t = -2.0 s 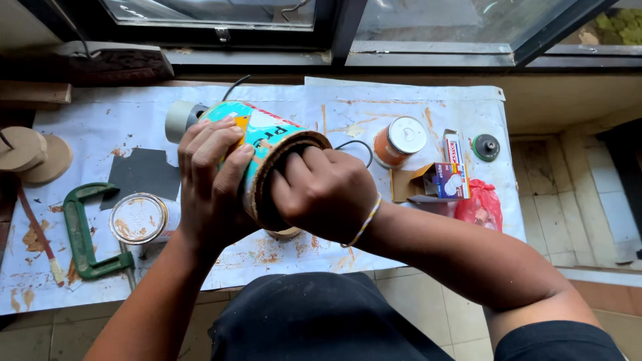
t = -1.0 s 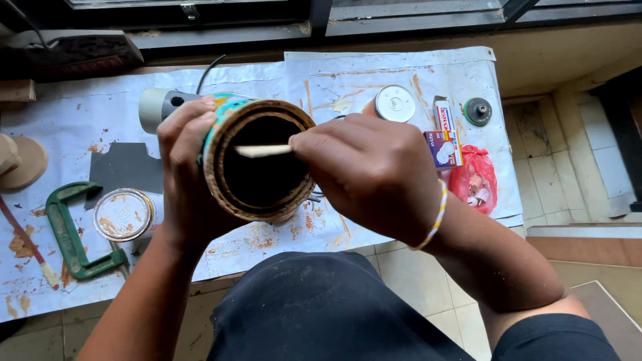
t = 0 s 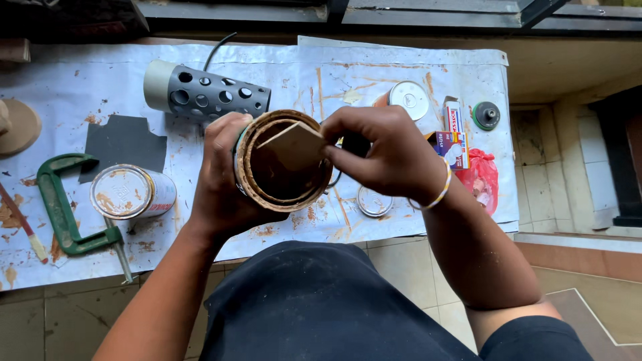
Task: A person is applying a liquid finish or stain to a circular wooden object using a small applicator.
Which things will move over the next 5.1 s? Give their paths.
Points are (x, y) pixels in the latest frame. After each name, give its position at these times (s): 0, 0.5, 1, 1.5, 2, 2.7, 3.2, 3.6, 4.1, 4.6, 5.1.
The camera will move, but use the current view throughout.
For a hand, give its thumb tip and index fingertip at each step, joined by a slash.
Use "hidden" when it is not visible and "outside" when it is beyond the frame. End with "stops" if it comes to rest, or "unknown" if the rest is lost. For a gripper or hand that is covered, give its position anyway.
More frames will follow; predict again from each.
open teal can of brown wood finish: (281, 160) (270, 172) (269, 166) (274, 161) (223, 134) (210, 162) (207, 173) stops
small square wooden spreader: (295, 148) (307, 144) (316, 154) (323, 140) (332, 128) (294, 169) (293, 171) (294, 173) (293, 164) (305, 178) (309, 165)
left hand: (301, 196)/(247, 123) (296, 200)/(250, 137) (293, 195)/(246, 135) (294, 199)/(254, 129) (255, 167)/(197, 117) (236, 185)/(185, 153) (235, 192)/(169, 180) (274, 197)/(259, 191) (270, 195)/(262, 184) (270, 192)/(263, 181) (267, 201)/(270, 185)
right hand: (325, 150)/(326, 148) (332, 145)/(328, 133) (337, 148)/(330, 134) (342, 133)/(334, 120) (346, 133)/(344, 121) (313, 161)/(309, 164) (306, 166)/(305, 171) (306, 172)/(309, 176) (306, 156)/(305, 163) (316, 176)/(312, 177) (324, 162)/(314, 163)

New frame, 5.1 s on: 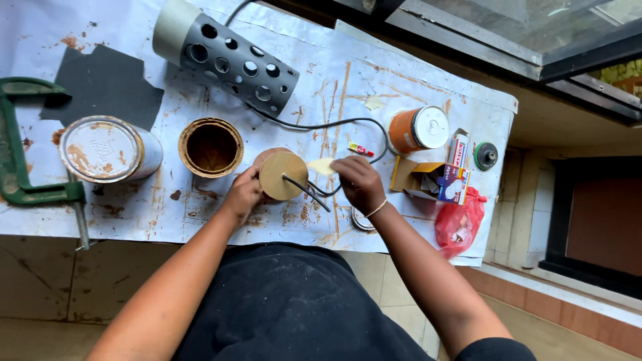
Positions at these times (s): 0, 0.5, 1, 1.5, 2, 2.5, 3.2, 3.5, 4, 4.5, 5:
small square wooden spreader: (322, 166) (350, 164) (365, 159) (434, 116) (527, 156) (520, 197) (490, 138) (473, 173) (527, 154) (524, 153) (522, 159)
round wooden lamp base with black cord: (281, 175) (285, 174) (300, 163) (360, 136) (398, 128) (423, 168) (415, 144) (396, 119) (403, 143) (408, 154) (410, 147)
left hand: (262, 187)/(268, 170) (290, 196)/(257, 155) (304, 174)/(279, 135) (341, 149)/(353, 113) (373, 139)/(385, 104) (413, 173)/(421, 149) (408, 147)/(401, 128) (387, 125)/(378, 109) (397, 148)/(390, 137) (405, 157)/(401, 144) (410, 154)/(401, 140)
right hand: (338, 168)/(329, 167) (353, 177)/(357, 169) (370, 170)/(374, 162) (460, 139)/(439, 126) (567, 195)/(544, 174) (561, 224)/(537, 209) (510, 169)/(497, 151) (493, 204)/(483, 187) (559, 173)/(545, 159) (563, 150)/(544, 157) (550, 190)/(533, 171)

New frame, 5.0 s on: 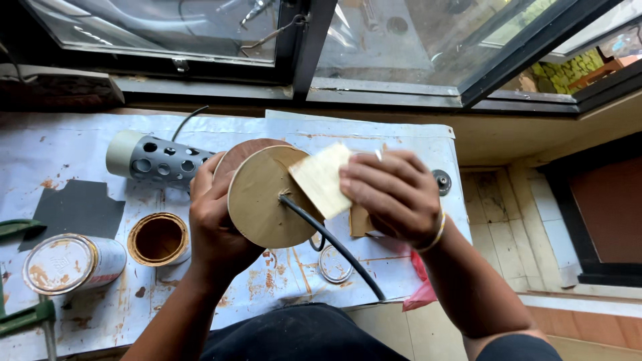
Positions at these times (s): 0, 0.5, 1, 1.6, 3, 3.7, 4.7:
open teal can of brown wood finish: (159, 241) (159, 241) (159, 241) (159, 241) (159, 241) (151, 242) (135, 244)
small square wooden spreader: (323, 180) (318, 200) (311, 235) (310, 244) (162, 244) (146, 247) hidden
round wooden lamp base with black cord: (274, 195) (266, 187) (263, 180) (266, 191) (235, 247) stops
left hand: (281, 200)/(267, 191) (270, 193)/(251, 189) (264, 198)/(241, 175) (267, 199)/(244, 176) (197, 275)/(128, 257) (185, 260)/(142, 230) (183, 251)/(129, 232)
right hand: (353, 198)/(339, 188) (345, 238)/(331, 212) (343, 254)/(325, 245) (336, 259)/(322, 249) (177, 227)/(182, 235) (166, 241)/(161, 240) (176, 241)/(174, 247)

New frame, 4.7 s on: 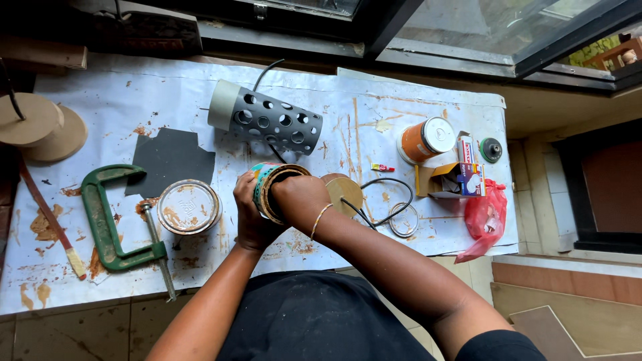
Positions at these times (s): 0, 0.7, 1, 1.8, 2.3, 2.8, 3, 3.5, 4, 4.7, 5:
open teal can of brown wood finish: (274, 192) (291, 189) (300, 194) (279, 194) stops
small square wooden spreader: hidden (309, 185) (313, 186) (392, 193) (405, 210) (425, 210) (431, 209) (431, 214) (416, 201) (432, 170) (452, 167)
round wooden lamp base with black cord: (342, 196) (342, 196) (342, 196) (342, 196) (342, 196) (354, 192) (362, 193) (413, 181) (447, 166) (468, 139) (495, 128)
left hand: (294, 201)/(256, 181) (302, 211)/(267, 175) (311, 219)/(280, 178) (285, 221)/(261, 190) (305, 265)/(301, 258) (318, 199)/(319, 194) (326, 207)/(324, 200) (367, 208)/(363, 196) (384, 198)/(381, 190) (388, 170)/(384, 165) (396, 161)/(392, 156)
right hand: (288, 192)/(285, 197) (331, 189)/(328, 181) (335, 185)/(332, 179) (394, 205)/(398, 198) (407, 222)/(411, 213) (427, 222)/(430, 213) (434, 219)/(435, 210) (438, 218)/(444, 218) (430, 208)/(430, 212) (449, 176)/(442, 176) (474, 168)/(467, 169)

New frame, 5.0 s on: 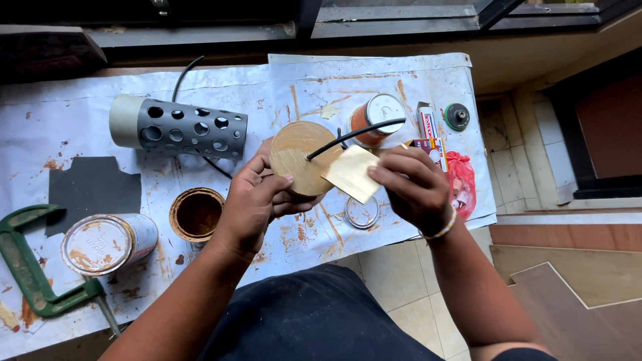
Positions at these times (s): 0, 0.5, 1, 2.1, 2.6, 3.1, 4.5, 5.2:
small square wooden spreader: (354, 173) (351, 179) (349, 199) (351, 191) (332, 202) (345, 222) (362, 220) (353, 204)
round wooden lamp base with black cord: (303, 159) (303, 162) (304, 166) (304, 184) (304, 183) (297, 193) (288, 204) (296, 219)
left hand: (291, 175)/(290, 168) (284, 178)/(285, 169) (285, 185)/(284, 176) (280, 197)/(286, 184) (298, 208)/(293, 185) (284, 202)/(290, 191) (261, 208)/(271, 201) (268, 215)/(280, 209)
right hand: (379, 171)/(371, 173) (375, 179)/(365, 179) (374, 202)/(364, 201) (378, 193)/(366, 191) (359, 208)/(347, 205) (370, 223)/(357, 221) (387, 228)/(374, 219) (372, 203)/(360, 200)

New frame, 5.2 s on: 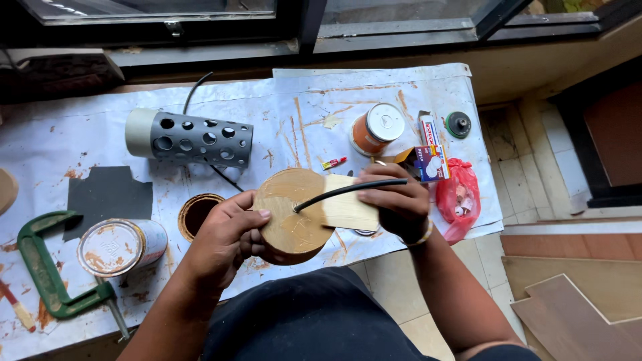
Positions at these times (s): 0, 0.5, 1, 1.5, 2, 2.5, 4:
small square wooden spreader: (350, 203) (368, 207) (360, 173) (360, 137) (330, 125) (204, 229) hidden
round wooden lamp base with black cord: (294, 213) (288, 197) (310, 183) (345, 183) (276, 162) (165, 130) (176, 171)
left hand: (270, 213)/(281, 208) (263, 203)/(273, 194) (310, 211)/(300, 182) (253, 199)/(262, 194) (249, 188)/(251, 175) (137, 170)/(145, 159) (142, 200)/(153, 185)
right hand: (368, 200)/(357, 198) (370, 205)/(374, 200) (333, 184)/(338, 179) (360, 171)/(357, 176) (334, 137)/(336, 137) (217, 212)/(215, 217) (233, 204)/(224, 201)

